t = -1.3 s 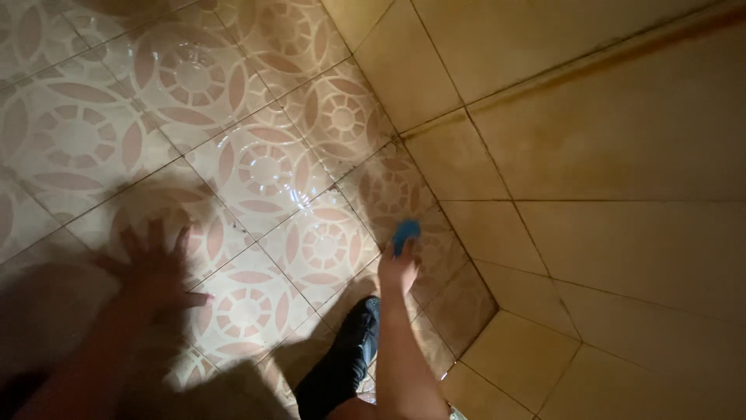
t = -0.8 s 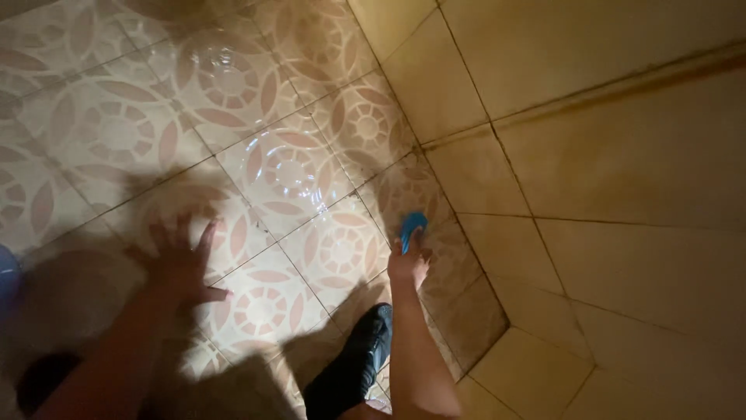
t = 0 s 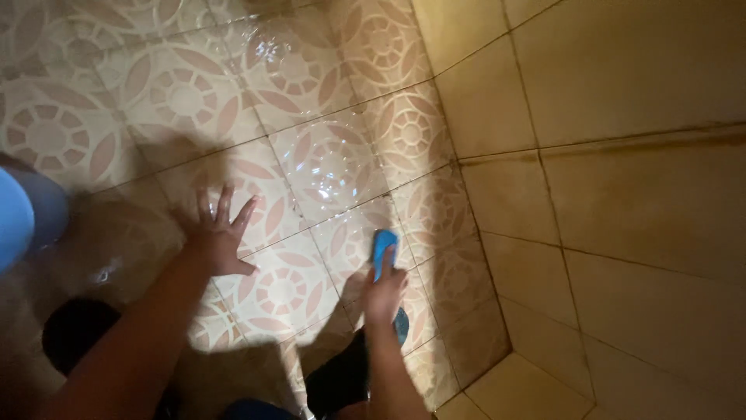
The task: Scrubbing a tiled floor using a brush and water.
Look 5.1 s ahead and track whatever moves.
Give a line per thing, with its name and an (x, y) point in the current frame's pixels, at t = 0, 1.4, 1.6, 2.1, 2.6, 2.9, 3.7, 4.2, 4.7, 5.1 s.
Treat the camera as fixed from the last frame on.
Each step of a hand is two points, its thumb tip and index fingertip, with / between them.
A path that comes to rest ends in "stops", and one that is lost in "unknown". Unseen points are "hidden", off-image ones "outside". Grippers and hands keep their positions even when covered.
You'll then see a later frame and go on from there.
blue scrub brush: (384, 252) (332, 273) (334, 237) (308, 269) (348, 253) (352, 224) (383, 198) (386, 222) (392, 249) (417, 222)
left hand: (252, 271)/(253, 199) (246, 271)/(250, 199) (247, 271)/(252, 199) (237, 276)/(249, 197) (260, 243)/(244, 195) (257, 248)/(238, 195) (255, 257)/(230, 188) (248, 262)/(230, 190) (245, 249)/(231, 187) (247, 250)/(232, 186)
right hand: (372, 268)/(388, 246) (320, 292)/(332, 266) (323, 255)/(335, 230) (301, 289)/(309, 261) (331, 268)/(354, 244) (320, 241)/(353, 218) (349, 206)/(388, 192) (348, 232)/(393, 216) (360, 253)/(398, 243) (384, 226)/(427, 216)

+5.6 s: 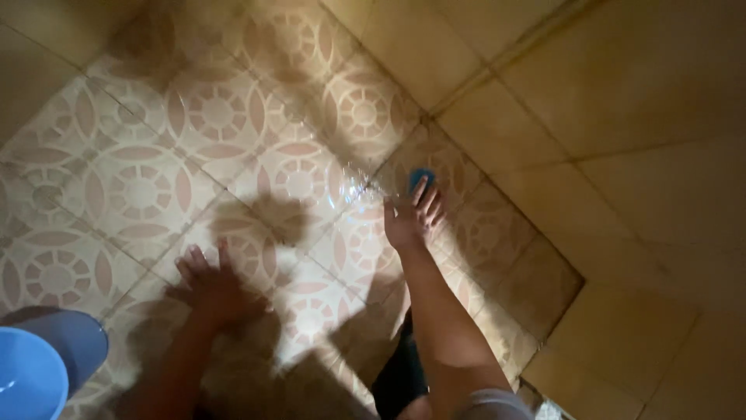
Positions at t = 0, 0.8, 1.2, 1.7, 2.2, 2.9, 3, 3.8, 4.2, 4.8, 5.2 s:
blue scrub brush: (421, 186) (436, 201) (400, 224) (394, 218) (387, 186) (354, 212) (349, 226) (331, 256) (324, 247) (311, 244) (291, 240)
left hand: (267, 292)/(223, 242) (273, 293)/(231, 240) (275, 290)/(253, 244) (283, 302)/(261, 240) (284, 297)/(263, 237) (282, 300)/(265, 243) (281, 299)/(264, 242) (275, 305)/(255, 242) (279, 302)/(260, 245) stops
right hand: (386, 200)/(425, 178) (408, 217)/(442, 195) (375, 243)/(406, 216) (372, 244)/(398, 210) (365, 211)/(392, 179) (340, 235)/(359, 203) (338, 253)/(354, 218) (316, 288)/(335, 249) (315, 274)/(327, 237) (303, 276)/(313, 237) (279, 275)/(293, 233)

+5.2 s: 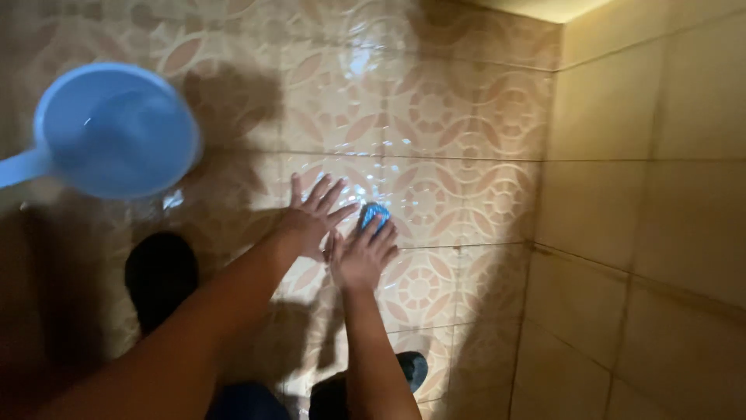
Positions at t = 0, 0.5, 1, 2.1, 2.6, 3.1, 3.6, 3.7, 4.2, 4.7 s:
blue scrub brush: (372, 220) (386, 258) (414, 269) (447, 253) (443, 291) (447, 298) (448, 294) (429, 289) (414, 270) (416, 250)
left hand: (320, 259)/(351, 206) (327, 263)/(355, 205) (340, 259)/(364, 198) (324, 257)/(351, 200) (339, 270)/(346, 199) (345, 272)/(370, 215) (320, 264)/(356, 214) (340, 223)/(371, 220) (287, 236)/(315, 194) (270, 229)/(299, 195)
right hand: (336, 236)/(379, 217) (352, 267)/(394, 255) (391, 282)/(418, 265) (429, 262)/(448, 250) (428, 302)/(447, 288) (429, 312)/(452, 295) (426, 300)/(449, 291) (408, 299)/(430, 287) (400, 290)/(414, 268) (402, 267)/(419, 247)

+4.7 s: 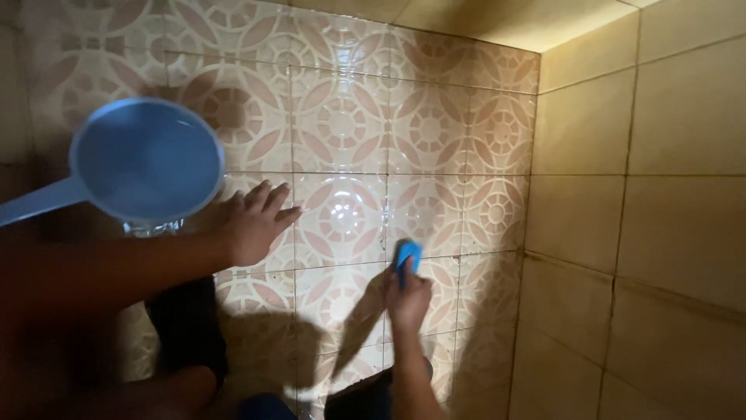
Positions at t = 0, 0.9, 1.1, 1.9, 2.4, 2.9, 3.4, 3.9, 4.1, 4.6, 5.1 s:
blue scrub brush: (407, 261) (359, 285) (376, 240) (339, 256) (309, 252) (289, 257) (325, 258) (356, 286) (378, 241) (392, 268) (404, 285)
left hand: (266, 242)/(295, 209) (264, 237)/(298, 215) (265, 234)/(297, 216) (264, 222)/(296, 208) (269, 213)/(293, 202) (260, 222)/(291, 202) (265, 228)/(294, 210) (265, 243)/(299, 207) stops
right hand: (393, 278)/(409, 258) (350, 309)/(358, 282) (370, 258)/(378, 237) (337, 275)/(338, 253) (306, 275)/(305, 250) (282, 280)/(281, 256) (317, 281)/(321, 258) (347, 303)/(356, 279) (367, 256)/(377, 234) (378, 284)/(392, 264) (385, 296)/(409, 278)

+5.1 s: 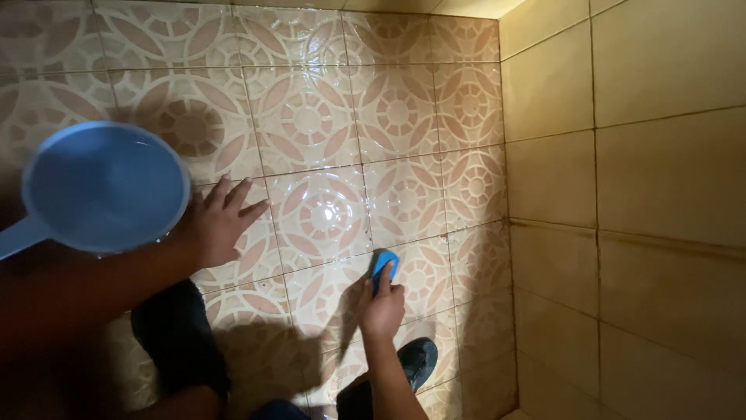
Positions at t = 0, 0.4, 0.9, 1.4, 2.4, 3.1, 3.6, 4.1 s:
blue scrub brush: (384, 271) (401, 235) (404, 236) (378, 239) (380, 239) (379, 234) (378, 234) (273, 219)
left hand: (235, 253)/(265, 201) (237, 250)/(267, 200) (242, 248)/(271, 200) (124, 153)/(141, 144) (127, 160)/(134, 157) (128, 131)/(145, 128) (249, 120)/(251, 88) (231, 234)/(232, 204)
right hand: (366, 284)/(387, 263) (385, 246)/(404, 226) (393, 252)/(411, 228) (364, 255)/(386, 230) (365, 254)/(387, 231) (367, 252)/(387, 229) (364, 251)/(384, 228) (276, 237)/(278, 224)

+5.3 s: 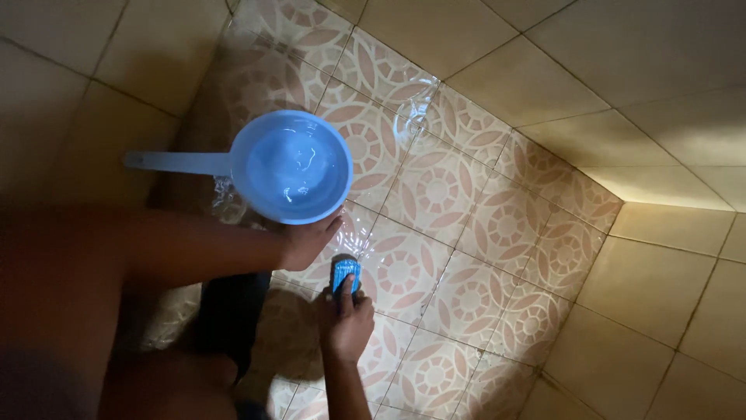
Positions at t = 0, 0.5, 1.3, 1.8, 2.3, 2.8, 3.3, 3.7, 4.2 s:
blue scrub brush: (345, 276) (364, 270) (382, 295) (401, 311) (428, 301) (432, 316) (421, 348) (414, 373) (444, 356)
left hand: (316, 244)/(340, 217) (323, 237)/(346, 229) (317, 249)/(348, 242) (308, 265)/(361, 237) (317, 272)/(363, 244) (310, 282)/(364, 257) (310, 284)/(367, 261) (310, 286)/(366, 258) (306, 282)/(362, 255)
right hand: (329, 296)/(351, 270) (346, 287)/(368, 266) (365, 321)/(389, 292) (382, 320)/(410, 303) (408, 314)/(436, 298) (412, 327)/(436, 311) (400, 358)/(426, 344) (394, 377)/(423, 366) (423, 360)/(450, 353)

